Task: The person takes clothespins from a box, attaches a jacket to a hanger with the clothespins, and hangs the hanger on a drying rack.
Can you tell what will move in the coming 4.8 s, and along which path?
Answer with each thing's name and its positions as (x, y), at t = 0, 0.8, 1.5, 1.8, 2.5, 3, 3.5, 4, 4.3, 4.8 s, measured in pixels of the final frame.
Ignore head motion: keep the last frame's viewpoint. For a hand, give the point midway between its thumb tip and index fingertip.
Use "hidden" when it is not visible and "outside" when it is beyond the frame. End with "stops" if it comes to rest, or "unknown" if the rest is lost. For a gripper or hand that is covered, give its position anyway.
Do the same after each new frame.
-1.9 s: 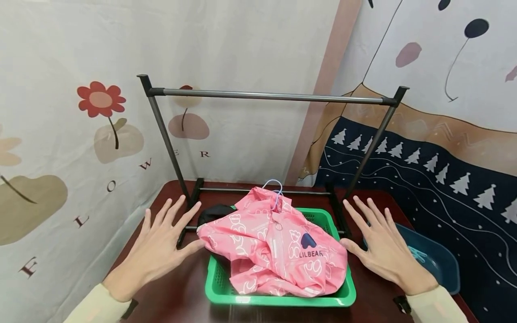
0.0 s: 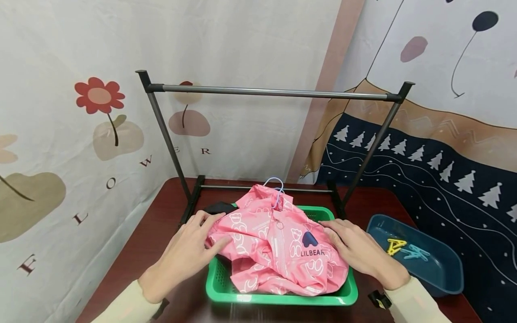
left hand: (220, 229) (215, 231) (209, 225) (206, 219) (199, 210) (195, 201) (218, 214) (216, 203) (212, 202) (213, 208)
right hand: (315, 230) (316, 234) (323, 224) (325, 221) (339, 214) (342, 214) (336, 215) (334, 220) (342, 214) (342, 216)

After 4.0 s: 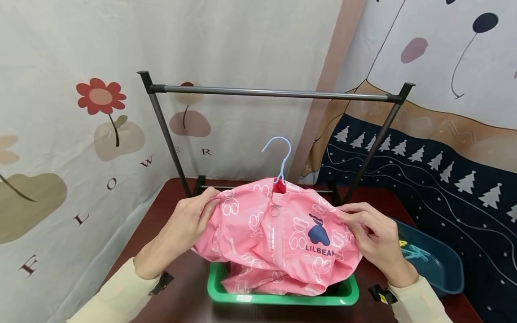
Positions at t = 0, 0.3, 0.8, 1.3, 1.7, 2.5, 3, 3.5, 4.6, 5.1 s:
left hand: (217, 204) (214, 203) (214, 208) (211, 209) (217, 211) (210, 216) (209, 215) (206, 214) stops
right hand: (335, 221) (343, 215) (342, 216) (343, 217) (341, 218) (379, 210) (381, 236) (389, 250) (391, 252) (388, 248)

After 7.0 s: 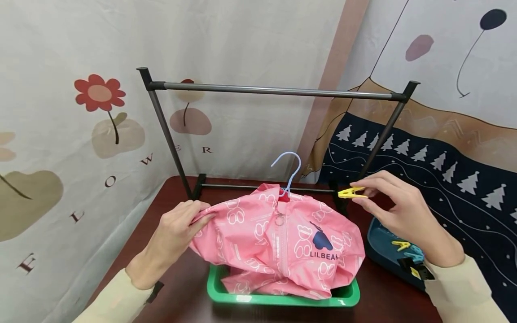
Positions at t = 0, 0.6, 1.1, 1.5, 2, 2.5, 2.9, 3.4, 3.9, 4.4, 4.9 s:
yellow clothespin: (351, 193) (317, 188) (292, 186) (274, 184) (260, 186) (244, 191) (239, 197) (236, 201) stops
left hand: (206, 216) (206, 217) (206, 217) (207, 217) (208, 219) (208, 217) (208, 217) (210, 218) (211, 217) (216, 217) (219, 217)
right hand: (349, 196) (314, 190) (289, 188) (271, 186) (256, 186) (242, 187) (231, 191) (224, 197) (222, 201) stops

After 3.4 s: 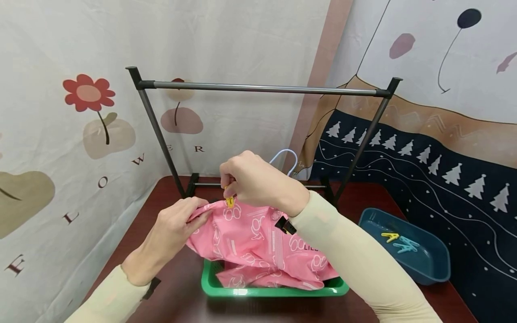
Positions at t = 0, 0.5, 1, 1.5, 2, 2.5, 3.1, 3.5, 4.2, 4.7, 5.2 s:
pink jacket on a blue hanger: (268, 239) (268, 241) (269, 241) (267, 241) (269, 240) (270, 238) (269, 232) (265, 229) stops
yellow clothespin: (229, 197) (228, 198) (228, 198) (226, 200) (203, 190) stops
left hand: (204, 215) (206, 214) (210, 214) (213, 214) (215, 214) (212, 215) (206, 209) (200, 203) (198, 202) stops
right hand: (218, 193) (216, 197) (216, 198) (215, 198) (234, 189) (279, 184) (322, 183) (344, 187) (371, 211) (374, 227) (378, 236)

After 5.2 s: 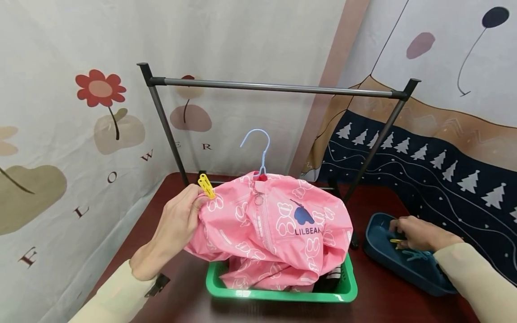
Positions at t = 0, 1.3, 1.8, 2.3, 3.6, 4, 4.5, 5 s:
yellow clothespin: (398, 242) (394, 241) (393, 241) (391, 235) (394, 225) (395, 222) (391, 219) (381, 211)
right hand: (387, 242) (384, 248) (383, 247) (381, 240) (385, 229) (386, 225) (383, 219) (376, 212)

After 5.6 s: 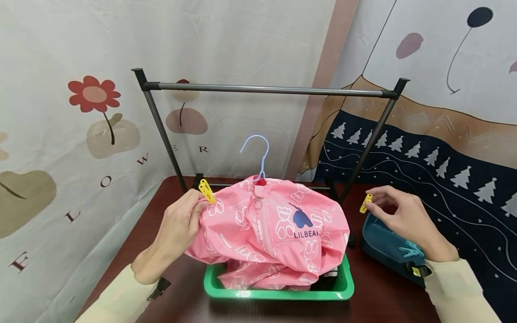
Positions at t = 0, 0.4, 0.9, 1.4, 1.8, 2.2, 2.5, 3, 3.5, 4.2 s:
yellow clothespin: (366, 204) (357, 194) (350, 186) (333, 182) (318, 178) (312, 182) (314, 188) (320, 193) stops
right hand: (361, 201) (355, 193) (349, 187) (335, 181) (321, 174) (313, 176) (314, 184) (321, 189) (318, 188) (317, 186)

